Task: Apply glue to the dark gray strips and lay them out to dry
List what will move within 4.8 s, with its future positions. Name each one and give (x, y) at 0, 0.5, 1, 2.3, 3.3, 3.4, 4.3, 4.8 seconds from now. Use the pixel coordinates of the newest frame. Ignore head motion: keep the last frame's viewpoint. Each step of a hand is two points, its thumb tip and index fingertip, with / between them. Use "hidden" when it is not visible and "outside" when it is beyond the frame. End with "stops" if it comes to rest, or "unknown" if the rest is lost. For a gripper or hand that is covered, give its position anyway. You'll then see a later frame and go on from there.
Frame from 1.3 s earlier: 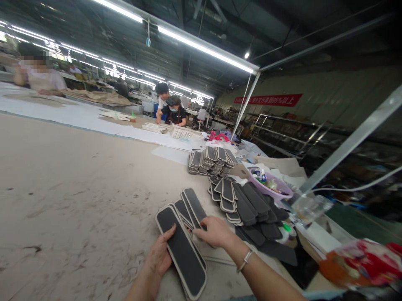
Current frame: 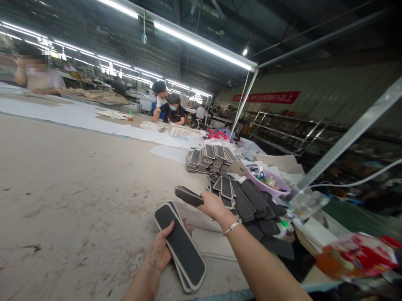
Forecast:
stack of beige-edged gray strips: (180, 245) (180, 248) (180, 245) (179, 244) (169, 225) (176, 218) (190, 195) (175, 204)
small bunch of beige-edged gray strips: (192, 198) (204, 200) (209, 201) hidden hidden hidden hidden hidden
left hand: (177, 223)/(183, 222) (177, 224)/(183, 221) (178, 222)/(183, 222) (175, 222)/(181, 221) (166, 220)/(168, 215) (163, 220)/(166, 213) (171, 210)/(178, 206) (173, 197)/(172, 194)
right hand: (200, 210)/(199, 203) (202, 203)/(205, 196) (208, 201)/(211, 193) (187, 228)/(189, 216) (179, 245)/(180, 212) (187, 230)/(185, 203) (195, 212)/(202, 187) (184, 223)/(187, 207)

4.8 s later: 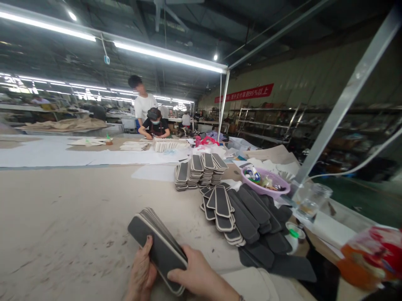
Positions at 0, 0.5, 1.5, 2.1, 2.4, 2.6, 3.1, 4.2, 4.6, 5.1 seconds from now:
stack of beige-edged gray strips: (158, 248) (163, 200) (183, 170) stops
stack of beige-edged gray strips: (222, 203) (222, 203) (222, 203) (222, 203) (222, 203) (222, 203) (215, 204) (192, 206) (196, 209) (182, 220)
left hand: (157, 237)/(156, 232) (142, 236)/(153, 229) (156, 237)/(160, 231) (156, 237)/(160, 232) (155, 236)/(159, 231) (155, 237)/(159, 231) (156, 236)/(160, 231) (156, 236)/(159, 231) (153, 236)/(156, 231) (164, 235)/(166, 229)
right hand: (171, 277)/(174, 248) (169, 207)/(170, 200) (185, 174)/(186, 175) (182, 174)/(182, 174) (187, 186)/(187, 187) (205, 191)/(210, 188) (209, 203)/(222, 194) (190, 200)/(213, 193) (191, 204)/(207, 186) (187, 229)/(182, 201)

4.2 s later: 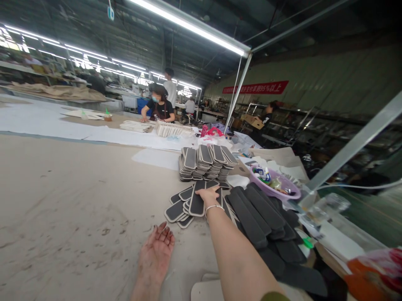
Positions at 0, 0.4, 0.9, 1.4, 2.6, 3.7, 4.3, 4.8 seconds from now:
stack of beige-edged gray strips: (199, 199) (203, 205) (188, 215) (184, 206) (190, 211) (165, 224) (191, 149) (193, 160)
left hand: (160, 229)/(164, 224) (157, 228)/(160, 224) (169, 229)/(171, 222) (167, 227)/(169, 223) (178, 232)/(171, 216) (154, 225)/(145, 218) (168, 226)/(161, 223) (173, 228)/(171, 226)
right hand: (196, 192)/(221, 189) (199, 199)/(217, 180) (194, 225)/(190, 193) (195, 227)/(192, 202) (178, 225)/(185, 207) (185, 249)/(180, 222) (189, 154)/(191, 152) (194, 162)/(193, 165)

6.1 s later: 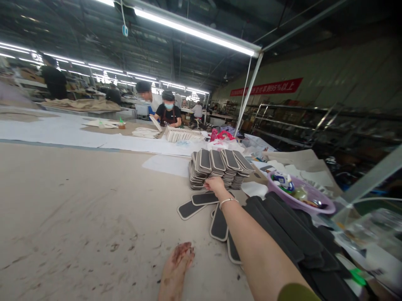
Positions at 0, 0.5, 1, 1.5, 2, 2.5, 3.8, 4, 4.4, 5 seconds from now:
stack of beige-edged gray strips: (206, 198) (208, 199) (196, 232) (200, 232) (196, 238) (197, 238) (175, 212) (171, 226) (193, 189) (189, 220)
right hand: (205, 177)/(206, 177) (208, 207)/(196, 194) (205, 233)/(193, 215) (214, 217)/(227, 202) (211, 220)/(218, 200) (199, 218)/(198, 212) (188, 225)/(183, 209) (187, 236)/(183, 228) (186, 206)/(188, 196) (178, 239)/(182, 226)

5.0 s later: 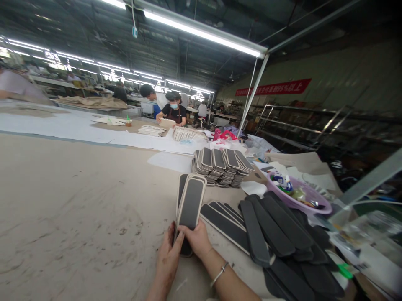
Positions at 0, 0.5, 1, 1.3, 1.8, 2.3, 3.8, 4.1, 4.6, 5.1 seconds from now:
stack of beige-edged gray strips: (190, 209) (179, 225) (173, 248) (177, 245) (208, 154) (209, 162) (208, 155) stops
stack of beige-edged gray strips: (226, 224) (226, 224) (226, 224) (226, 224) (226, 224) (226, 224) (197, 216) (190, 222) (206, 213) (181, 235)
left hand: (181, 232)/(174, 223) (164, 229)/(155, 225) (168, 230)/(168, 226) (165, 228)/(168, 224) (170, 235)/(173, 229) (172, 236)/(174, 230) (181, 235)/(178, 231) (179, 232)/(176, 227) (190, 238)/(180, 222) (173, 230)/(173, 225)
right hand: (179, 227)/(183, 217) (190, 252)/(193, 233) (177, 268)/(181, 244) (187, 258)/(182, 242) (209, 158)/(210, 160) (210, 171)/(212, 171) (207, 228)/(199, 215) (199, 234)/(198, 232) (198, 229)/(197, 223) (183, 255)/(185, 239)

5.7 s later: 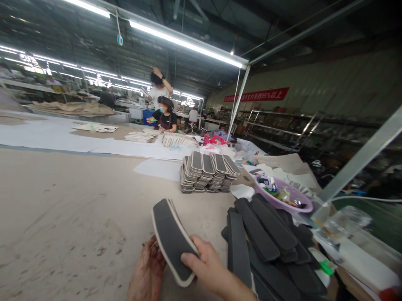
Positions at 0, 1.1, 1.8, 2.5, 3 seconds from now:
stack of beige-edged gray strips: (173, 240) hidden (210, 160) stops
left hand: (152, 241)/(160, 236) (165, 247)/(167, 244) (184, 254)/(180, 249) outside outside

